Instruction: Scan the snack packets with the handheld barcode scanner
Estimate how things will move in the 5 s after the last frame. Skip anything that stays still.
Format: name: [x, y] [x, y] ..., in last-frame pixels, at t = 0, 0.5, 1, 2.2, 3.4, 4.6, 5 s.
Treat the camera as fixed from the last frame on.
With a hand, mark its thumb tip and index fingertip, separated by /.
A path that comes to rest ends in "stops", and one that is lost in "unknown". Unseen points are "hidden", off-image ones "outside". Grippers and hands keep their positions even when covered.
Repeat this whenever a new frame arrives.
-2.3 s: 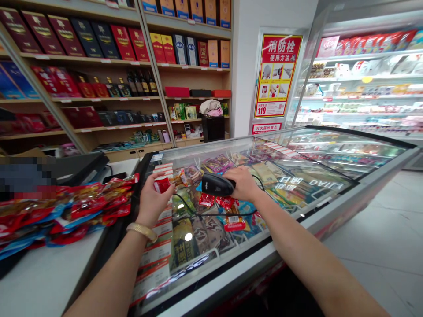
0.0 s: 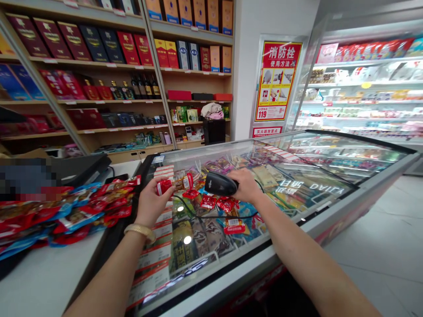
black handheld barcode scanner: [221, 184] [219, 187] [233, 173] [228, 176] [235, 168] [231, 174] [229, 175]
red snack packet: [175, 184] [176, 184] [202, 194] hidden hidden hidden hidden
red snack packet: hidden hidden hidden [163, 183] [200, 185] stops
left hand: [176, 187]/[168, 180] [177, 187]/[170, 180] [202, 203]/[206, 189] [164, 188]/[158, 180] [201, 196]/[208, 188] [142, 193]/[137, 192] [155, 194]/[142, 195]
right hand: [225, 191]/[223, 184] [223, 194]/[221, 186] [233, 179]/[233, 172] [230, 183]/[230, 178] [236, 177]/[237, 172] [232, 181]/[232, 174] [232, 182]/[231, 177]

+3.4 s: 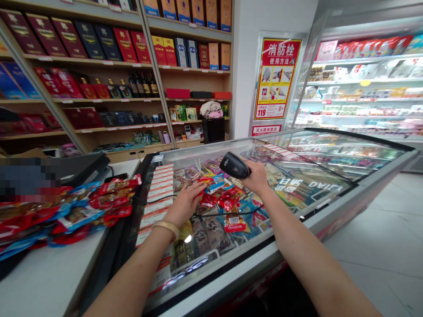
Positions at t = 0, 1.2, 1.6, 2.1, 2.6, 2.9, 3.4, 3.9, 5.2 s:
black handheld barcode scanner: [235, 166] [231, 172] [230, 174] [229, 174] [229, 174] [228, 175] [218, 187] [213, 196] [234, 169]
red snack packet: hidden [143, 188] [143, 194] [147, 193] [160, 195] [160, 194] [166, 198] [171, 193] [199, 187]
left hand: [201, 194]/[208, 187] [142, 192]/[137, 191] [156, 193]/[142, 194] [153, 192]/[145, 174] [172, 195]/[160, 183] [173, 194]/[162, 183] [175, 201]/[177, 188] [179, 200]/[181, 182] [136, 192]/[128, 191]
right hand: [236, 175]/[238, 170] [233, 179]/[233, 173] [232, 180]/[232, 175] [232, 181]/[231, 176] [231, 181]/[231, 176] [230, 182]/[229, 176] [224, 190]/[220, 183] [220, 195]/[216, 192] [234, 176]/[235, 170]

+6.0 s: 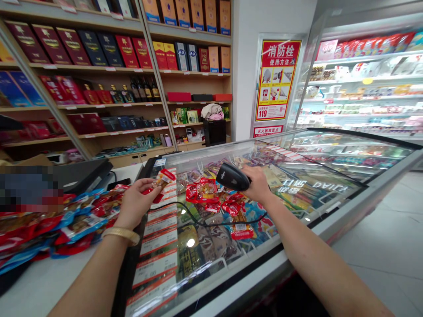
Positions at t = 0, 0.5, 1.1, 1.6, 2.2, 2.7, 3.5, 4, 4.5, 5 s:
black handheld barcode scanner: [234, 178] [223, 192] [239, 170] [238, 172] [236, 173] [227, 186] [225, 188] [239, 171] [236, 175] [235, 175]
red snack packet: [159, 183] [174, 190] [203, 189] [203, 189] [203, 189] hidden hidden hidden hidden hidden
red snack packet: hidden hidden hidden [129, 189] [133, 189] [176, 188] [178, 186] [203, 191] stops
red snack packet: hidden hidden hidden hidden hidden [131, 189] [131, 189] [131, 189] [131, 189] [149, 174]
left hand: [164, 186]/[157, 183] [178, 191]/[174, 187] [188, 190]/[194, 178] [185, 191]/[186, 178] [140, 206]/[141, 197] [179, 192]/[172, 188] [182, 188]/[179, 185] [174, 187]/[173, 178] [153, 197]/[150, 189] [155, 177]/[144, 170]
right hand: [234, 185]/[235, 178] [228, 197]/[224, 190] [239, 178]/[241, 173] [237, 179]/[238, 171] [237, 181]/[237, 172] [229, 191]/[228, 183] [229, 193]/[227, 186] [239, 180]/[241, 175] [238, 182]/[237, 176] [235, 183]/[236, 178]

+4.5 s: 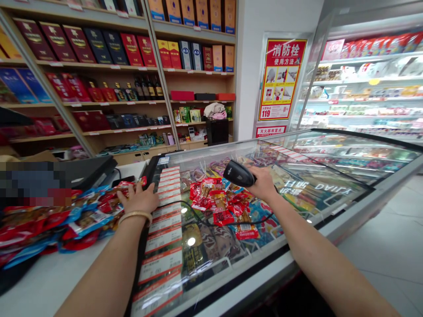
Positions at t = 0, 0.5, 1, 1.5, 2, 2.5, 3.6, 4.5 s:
black handheld barcode scanner: [240, 174] [239, 174] [230, 186] [235, 179] [242, 172] [240, 173] [234, 180] [228, 189]
red snack packet: [135, 186] [154, 171] [173, 175] [187, 183] [211, 186] [209, 188] hidden hidden
red snack packet: hidden hidden hidden hidden [129, 195] [130, 193] [177, 179] [183, 185]
left hand: [157, 194]/[153, 186] [159, 175]/[149, 167] [182, 184]/[164, 170] [185, 186]/[184, 182] [200, 197]/[213, 185] [139, 193]/[133, 194] [179, 186]/[171, 180] [173, 187]/[179, 187]
right hand: [242, 181]/[241, 175] [239, 182]/[240, 177] [231, 192]/[232, 188] [233, 188]/[236, 182] [240, 179]/[243, 176] [241, 182]/[240, 175] [231, 191]/[236, 180] [232, 195]/[230, 188]

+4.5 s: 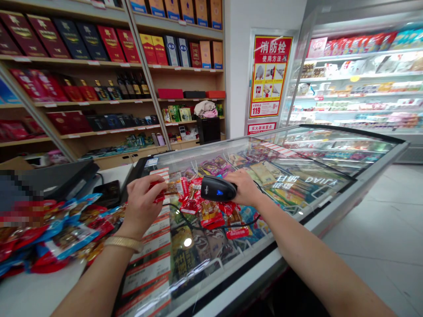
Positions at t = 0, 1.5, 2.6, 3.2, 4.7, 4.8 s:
black handheld barcode scanner: [219, 189] [230, 172] [218, 191] [244, 160] [236, 167] [236, 167]
red snack packet: [171, 188] [206, 208] hidden hidden hidden hidden
red snack packet: hidden hidden [170, 193] [199, 191] stops
blue snack packet: hidden [81, 205] [81, 205] [81, 205] [102, 201] [106, 199]
right hand: [223, 194]/[221, 188] [232, 179]/[231, 172] [224, 194]/[219, 188] [244, 169]/[246, 164] [240, 175]/[240, 172] [239, 176]/[239, 172]

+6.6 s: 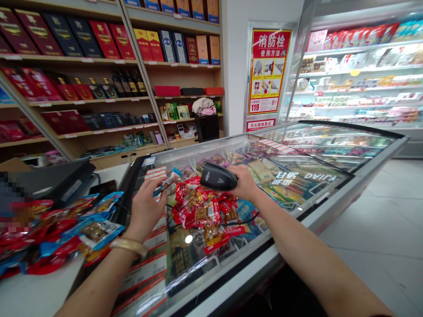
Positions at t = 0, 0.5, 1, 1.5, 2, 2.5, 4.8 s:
black handheld barcode scanner: [219, 177] [237, 160] [233, 162] [229, 164] [223, 173] [214, 184] [226, 169]
blue snack packet: [167, 182] [210, 181] [208, 185] [208, 185] [208, 185] hidden hidden
red snack packet: hidden hidden [81, 247] [84, 242] [153, 185] [164, 183] [197, 190]
blue snack packet: [99, 232] [99, 232] [99, 232] [99, 232] [99, 232] [99, 232] [135, 207]
left hand: [166, 189]/[169, 179] [204, 191]/[210, 179] [115, 249]/[109, 229] [83, 235]/[75, 237] [142, 181]/[142, 183] [154, 187]/[153, 188] [136, 199]/[139, 190]
right hand: [220, 187]/[221, 179] [239, 169]/[240, 165] [235, 171]/[235, 166] [232, 174]/[233, 169] [223, 182]/[225, 177] [214, 195]/[215, 189] [226, 178]/[229, 175]

